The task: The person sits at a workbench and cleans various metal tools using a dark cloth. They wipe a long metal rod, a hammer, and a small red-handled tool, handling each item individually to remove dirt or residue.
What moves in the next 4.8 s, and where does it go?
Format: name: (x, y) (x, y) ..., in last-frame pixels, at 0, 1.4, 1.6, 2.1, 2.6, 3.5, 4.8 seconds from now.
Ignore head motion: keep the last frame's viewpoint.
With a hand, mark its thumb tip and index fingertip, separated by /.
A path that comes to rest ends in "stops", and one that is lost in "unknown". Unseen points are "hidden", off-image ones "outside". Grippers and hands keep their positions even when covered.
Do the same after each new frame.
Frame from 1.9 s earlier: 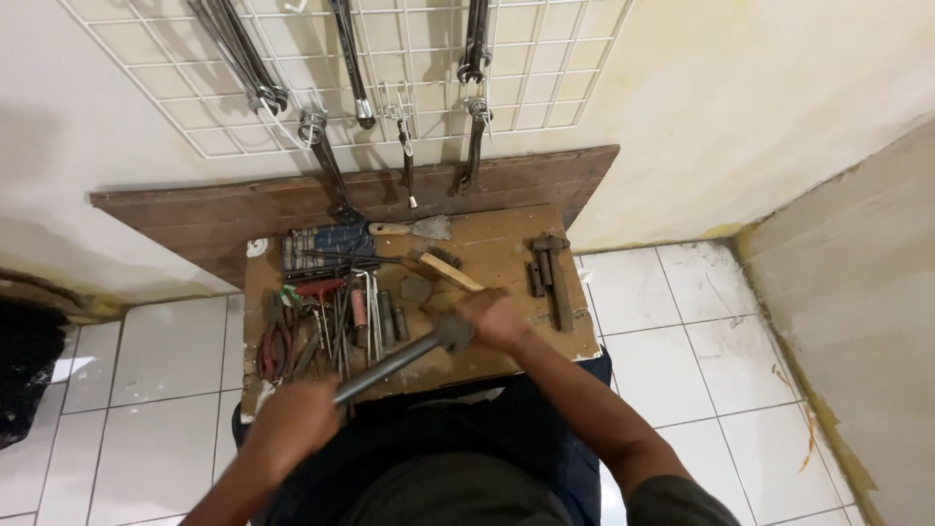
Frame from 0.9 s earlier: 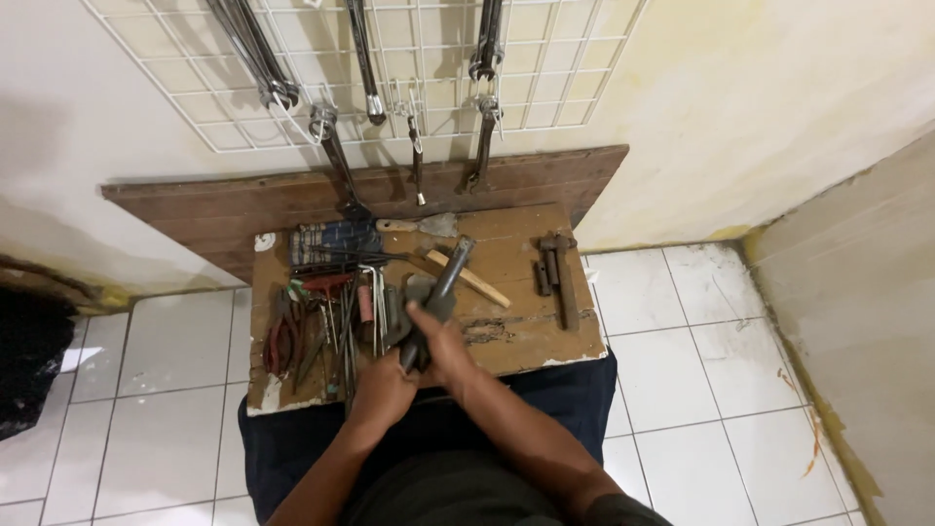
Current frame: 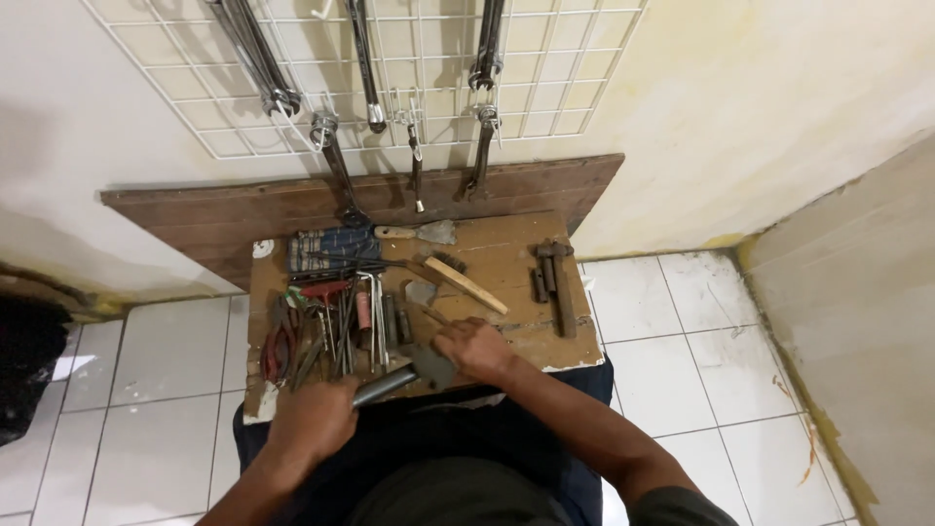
long metal rod: (387, 384) (431, 330) (379, 351) (311, 353) (379, 315) (542, 278) (523, 286)
dark cloth: (432, 364) (465, 262) (557, 210) (461, 321) (469, 327) (476, 330) (476, 330)
left hand: (341, 405)/(347, 397) (416, 390)/(411, 386) (375, 417)/(359, 426) (321, 389)/(333, 387) (378, 376)/(382, 361) (455, 372)/(450, 353) (377, 396)/(372, 389)
right hand: (441, 345)/(439, 339) (457, 245)/(452, 257) (544, 203)/(536, 210) (462, 351)/(474, 301) (441, 340)/(441, 329) (522, 316)/(528, 309) (509, 311)/(519, 301)

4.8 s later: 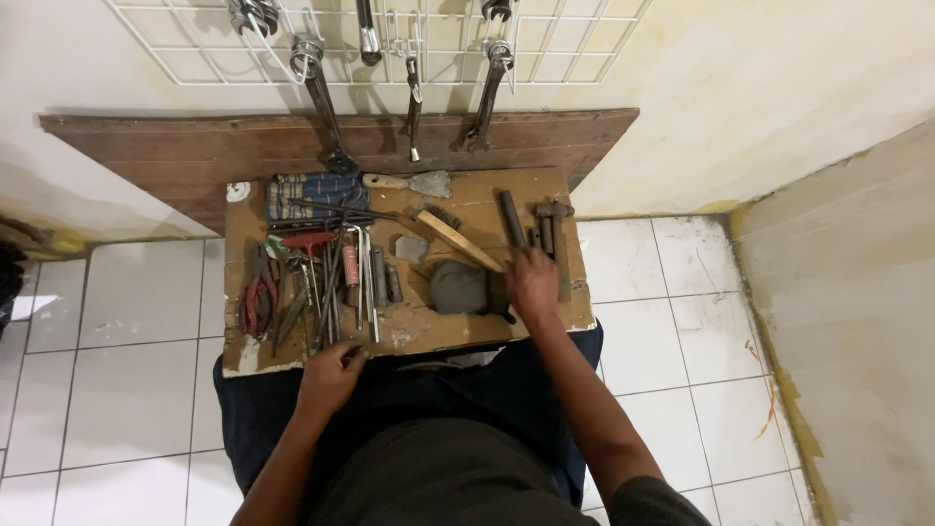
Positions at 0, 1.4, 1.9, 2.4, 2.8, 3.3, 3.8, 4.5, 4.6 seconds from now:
dark cloth: (467, 288) (426, 307) (418, 311) (424, 297) (423, 305) (421, 321) stops
small grey sandpaper piece: (411, 248) (411, 248) (411, 248) (411, 248) (411, 248) (405, 249) (419, 254) (442, 262) (434, 260)
left hand: (364, 354)/(358, 346) (368, 340)/(357, 319) (348, 348)/(340, 329) (350, 349)/(340, 326) (407, 350)/(411, 317) (394, 341)/(397, 330) (373, 298)/(386, 255) (394, 295)/(353, 234) (378, 294)/(351, 243)
right hand: (503, 271)/(515, 260) (431, 315)/(437, 297) (419, 269)/(416, 256) (438, 271)/(438, 274) (446, 302)/(444, 287) (404, 273)/(398, 254) (410, 264)/(411, 252) (453, 271)/(451, 268) (441, 272)/(438, 267)

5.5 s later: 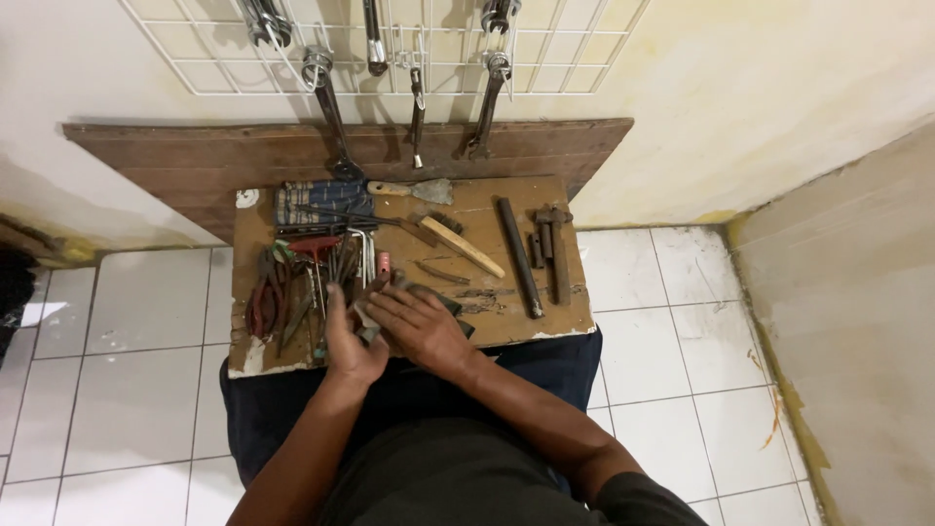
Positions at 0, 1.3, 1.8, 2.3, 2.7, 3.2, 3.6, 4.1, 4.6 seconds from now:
short grey metal tube: (368, 319) (378, 298) (373, 313) (375, 314) (378, 300) (371, 317) (377, 300) (362, 304) (376, 315)
left hand: (329, 282)/(377, 269) (314, 297)/(361, 267) (305, 290)/(363, 250) (297, 307)/(362, 254) (299, 309)/(363, 259) (301, 302)/(359, 254) (301, 302)/(356, 250) (277, 306)/(354, 251) (328, 295)/(374, 272)
right hand: (383, 322)/(366, 306) (384, 331)/(357, 312) (403, 308)/(372, 286) (397, 308)/(372, 286) (387, 341)/(359, 327) (400, 307)/(368, 286) (383, 332)/(352, 313) (442, 257)/(419, 228) (397, 314)/(368, 295)

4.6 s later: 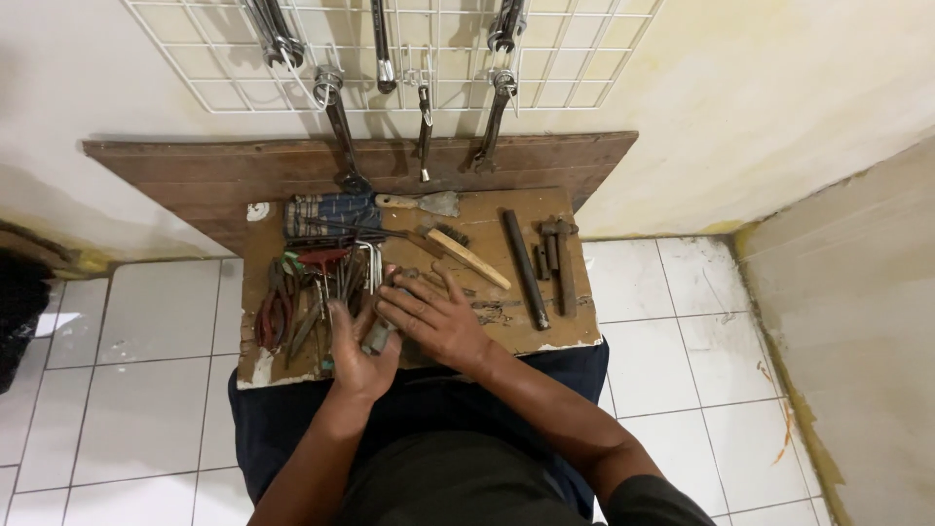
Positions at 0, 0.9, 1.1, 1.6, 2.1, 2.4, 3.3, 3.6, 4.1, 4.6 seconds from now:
short grey metal tube: (381, 324) (381, 326) (384, 310) (394, 324) (386, 291) (396, 314) (389, 300) (386, 300) (395, 312) (395, 325)
left hand: (334, 304)/(379, 281) (344, 304)/(359, 277) (329, 308)/(384, 277) (401, 318)/(406, 318) (372, 303)/(388, 298) (377, 309)/(400, 317) (372, 309)/(397, 304) (382, 308)/(398, 309) (378, 312)/(404, 312) (376, 317)/(403, 323)
right hand: (402, 324)/(374, 305) (399, 319)/(374, 297) (387, 345)/(361, 322) (416, 297)/(396, 282) (438, 294)/(415, 267) (422, 287)/(402, 260) (463, 253)/(455, 220) (454, 279)/(436, 246) (423, 321)/(396, 294) (413, 301)/(388, 282)

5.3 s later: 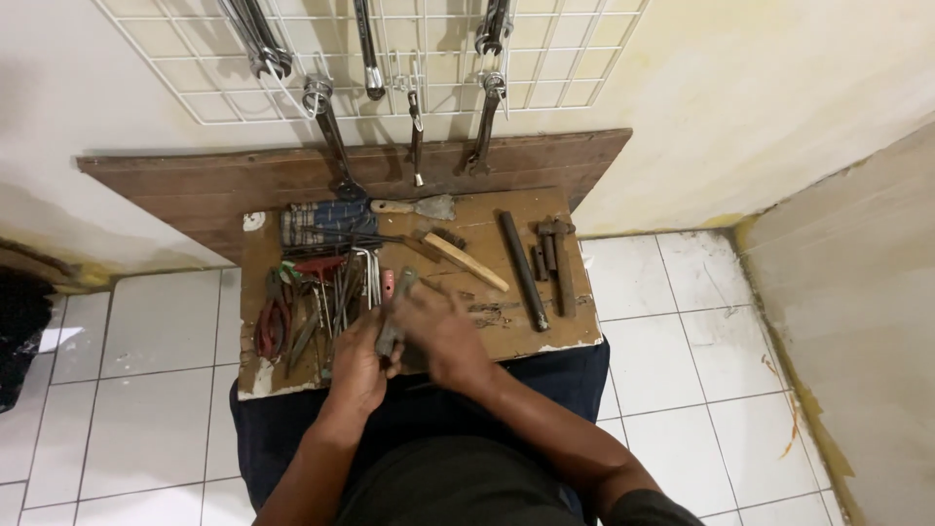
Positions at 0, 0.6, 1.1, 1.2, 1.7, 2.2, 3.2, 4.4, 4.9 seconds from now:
small grey sandpaper piece: hidden hidden (425, 236) (437, 242) hidden hidden hidden (381, 286) (375, 276)
left hand: (372, 314)/(395, 316) (365, 318)/(388, 322) (371, 313)/(396, 320) (368, 308)/(393, 314) (383, 313)/(410, 350) (364, 316)/(390, 326) (370, 313)/(392, 320) (371, 309)/(387, 305) (364, 306)/(384, 301)
right hand: (430, 324)/(397, 303) (406, 330)/(374, 310) (433, 270)/(419, 241) (450, 276)/(423, 245) (412, 313)/(397, 286) (392, 336)/(379, 309) (410, 317)/(382, 298) (413, 311)/(382, 290) (398, 307)/(376, 279)

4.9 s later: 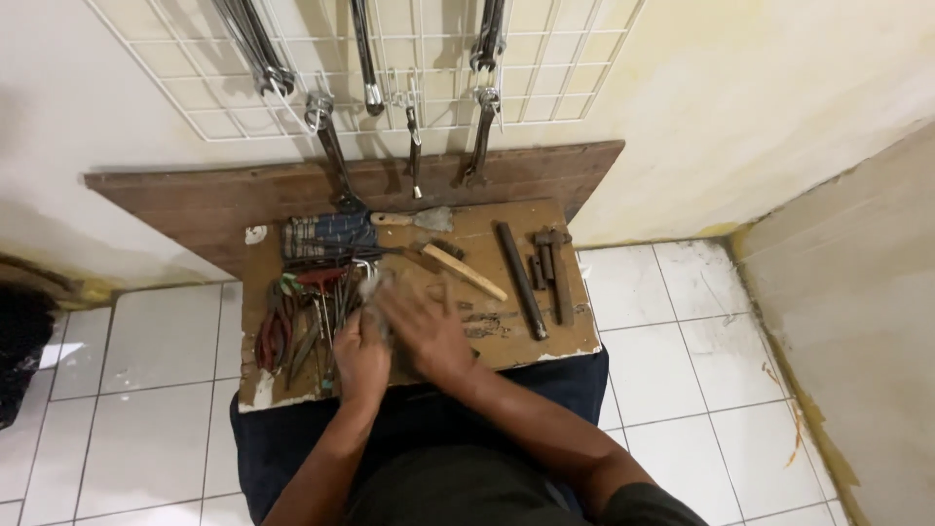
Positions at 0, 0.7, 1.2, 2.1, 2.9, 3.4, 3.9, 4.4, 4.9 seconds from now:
short grey metal tube: (380, 321) (391, 324) (389, 321) (389, 301) (400, 305) (396, 301) (401, 317) (396, 320) (392, 318)
small grey sandpaper piece: (375, 285) (392, 274) (379, 321) (431, 309) (433, 255) (386, 312) (415, 257) (432, 252) (392, 299)
left hand: (365, 316)/(385, 310) (372, 316)/(393, 325) (370, 318)/(390, 321) (386, 305)/(383, 284) (391, 306)/(401, 302) (371, 307)/(385, 299) (384, 322)/(394, 316) (379, 322)/(403, 321) (372, 315)/(389, 315)
right hand: (398, 315)/(377, 288) (412, 310)/(389, 286) (402, 331)/(378, 308) (435, 309)/(426, 301) (444, 285)/(432, 264) (415, 328)/(384, 312) (435, 301)/(413, 273) (448, 283)/(426, 257) (416, 322)/(393, 303)

